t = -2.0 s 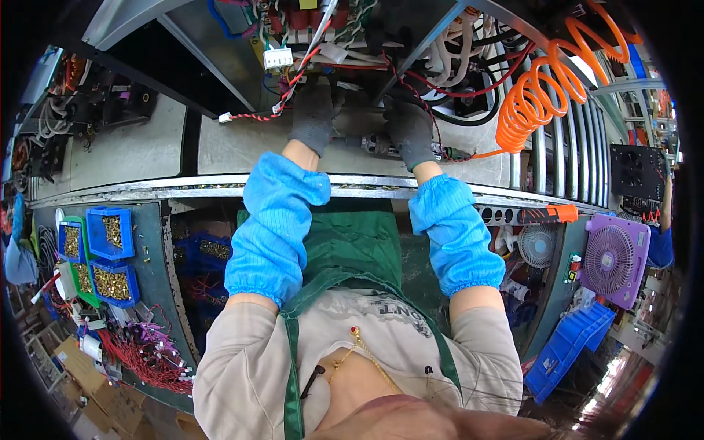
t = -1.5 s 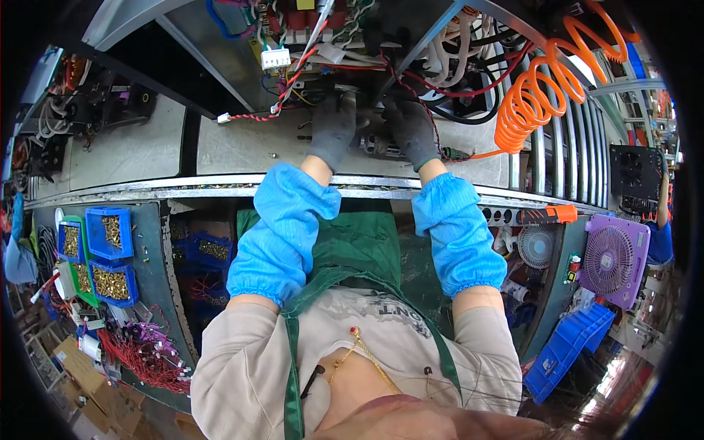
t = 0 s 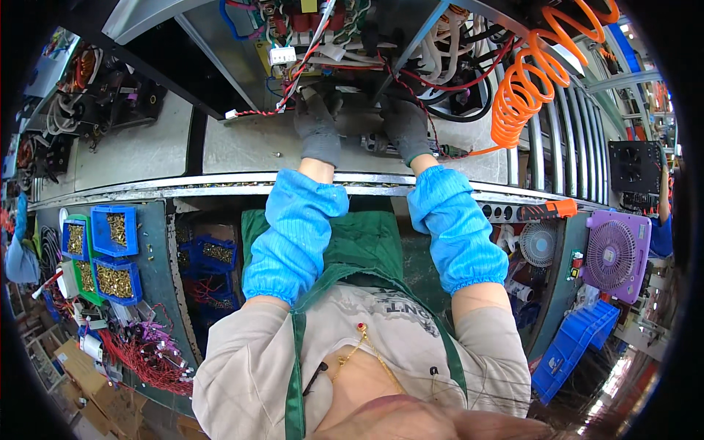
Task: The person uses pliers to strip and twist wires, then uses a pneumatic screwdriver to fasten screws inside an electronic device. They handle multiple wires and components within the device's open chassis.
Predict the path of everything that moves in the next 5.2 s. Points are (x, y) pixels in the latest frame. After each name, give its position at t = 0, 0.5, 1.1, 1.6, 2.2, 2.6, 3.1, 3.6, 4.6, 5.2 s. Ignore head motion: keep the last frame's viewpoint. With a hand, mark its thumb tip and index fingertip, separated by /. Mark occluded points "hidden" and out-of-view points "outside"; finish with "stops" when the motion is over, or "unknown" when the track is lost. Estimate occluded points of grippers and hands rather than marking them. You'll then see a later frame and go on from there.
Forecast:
silver pneumatic screwdriver: (391, 144) (391, 144) (391, 144) (401, 149) (406, 144) stops
left hand: (307, 88)/(316, 85) (304, 84)/(313, 75) (329, 81)/(333, 80) (332, 93)/(322, 82) (320, 88)/(312, 79) (320, 81)/(313, 73) (316, 92)/(308, 83) (248, 134)/(252, 129) (297, 120)/(290, 111) (306, 110)/(294, 98)
right hand: (380, 107)/(384, 109) (379, 101)/(386, 112) (382, 102)/(386, 108) (377, 125)/(382, 112) (333, 100)/(336, 89) (330, 96)/(332, 85) (327, 96)/(331, 87) (330, 85)/(340, 80) (331, 128)/(338, 116) (334, 120)/(342, 108)

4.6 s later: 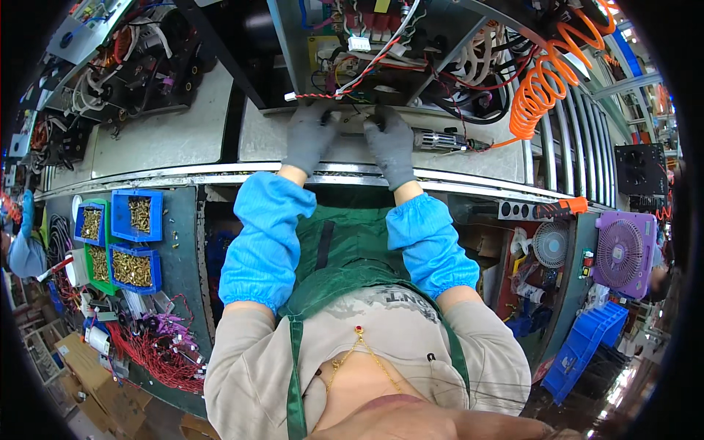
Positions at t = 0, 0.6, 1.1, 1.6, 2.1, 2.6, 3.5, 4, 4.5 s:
right hand: (369, 124)/(375, 114) (372, 117)/(378, 107) (356, 104)/(365, 93) (350, 102)/(358, 97) (350, 96)/(361, 94) (366, 113)/(367, 100) (357, 107)/(352, 105) (353, 99)/(354, 94) (363, 92)/(367, 85)

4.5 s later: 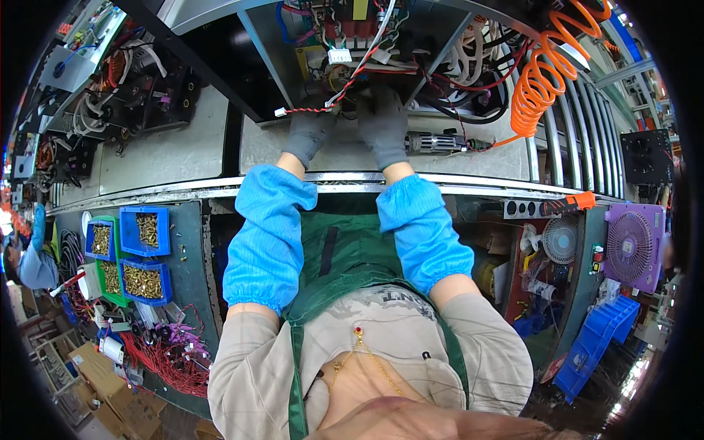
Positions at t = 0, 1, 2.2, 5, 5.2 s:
silver pneumatic screwdriver: (436, 143) (436, 143) (436, 143) (394, 178) (393, 175)
orange coiled air hose: (544, 73) (544, 73) (544, 73) (529, 116) (524, 113)
left hand: (333, 110)/(332, 110) (335, 94)/(332, 88) (332, 90)/(323, 82) unknown
right hand: (357, 98)/(362, 90) (359, 96)/(363, 87) (365, 98)/(365, 88) (395, 174)/(395, 135) (402, 167)/(395, 134)

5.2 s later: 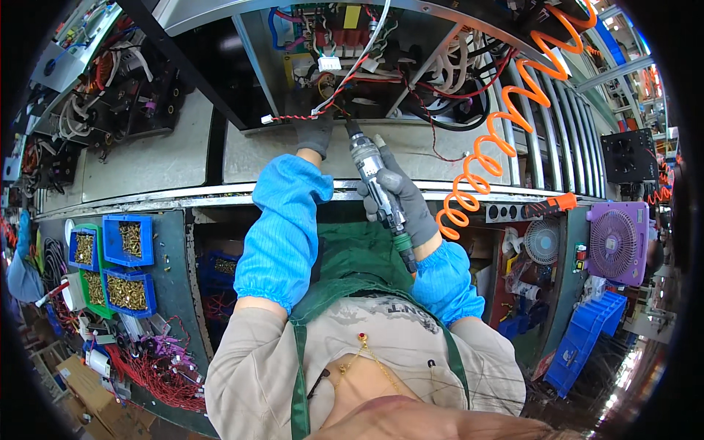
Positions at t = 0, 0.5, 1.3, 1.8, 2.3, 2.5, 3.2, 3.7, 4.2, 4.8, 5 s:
silver pneumatic screwdriver: (376, 184) (374, 184) (372, 185) (351, 193) (349, 195) (325, 196) (339, 197) (341, 195) stops
orange coiled air hose: (506, 121) (506, 123) (507, 126) (472, 141) (477, 152) (460, 157) (462, 156) (464, 155) (467, 154) (473, 154) (480, 153)
left hand: (326, 110)/(321, 99) (327, 104)/(321, 92) (337, 101)/(325, 93) (327, 102)/(321, 96) (322, 100)/(308, 91) (321, 104)/(307, 96) (319, 102)/(306, 92) (319, 102)/(306, 92) (316, 102)/(303, 92) (317, 100)/(306, 90) (317, 97)/(306, 87)
right hand: (386, 175)/(378, 143) (381, 179)/(377, 144) (383, 177)/(371, 145) (352, 178)/(359, 146) (350, 183)/(354, 144) (314, 185)/(336, 143) (337, 180)/(346, 140) stops

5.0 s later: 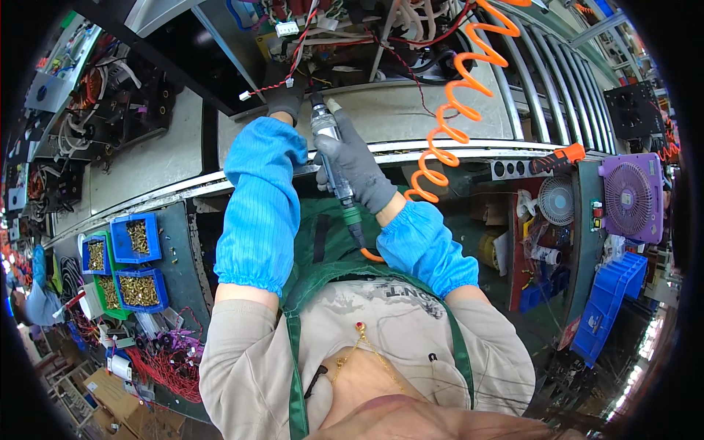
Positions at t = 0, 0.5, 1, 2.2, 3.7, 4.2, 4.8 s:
silver pneumatic screwdriver: (333, 161) (480, 222) (497, 191) (505, 191) stops
large black open device chassis: (317, 31) (317, 31) (317, 31) (317, 31) outside (558, 51) (585, 39)
orange coiled air hose: (462, 93) (568, 128) (547, 100) (547, 97) hidden (668, 256) (538, 29)
grey conveyor pallet: (374, 113) (374, 113) (374, 113) (374, 113) (458, 90) (549, 106) (560, 97)
partly assembled wheeled chassis with metal shelf: (101, 97) (101, 97) (101, 97) (101, 97) (101, 97) (101, 97) (100, 76)
left hand: (301, 76)/(289, 68) (302, 78)/(291, 70) (299, 80)/(290, 73) (301, 82)/(293, 75) (190, 9)/(218, 0) outside (197, 98)/(181, 81)
right hand: (321, 147)/(335, 109) (483, 237)/(474, 207) (498, 182)/(502, 185) (325, 90)/(332, 77) unknown

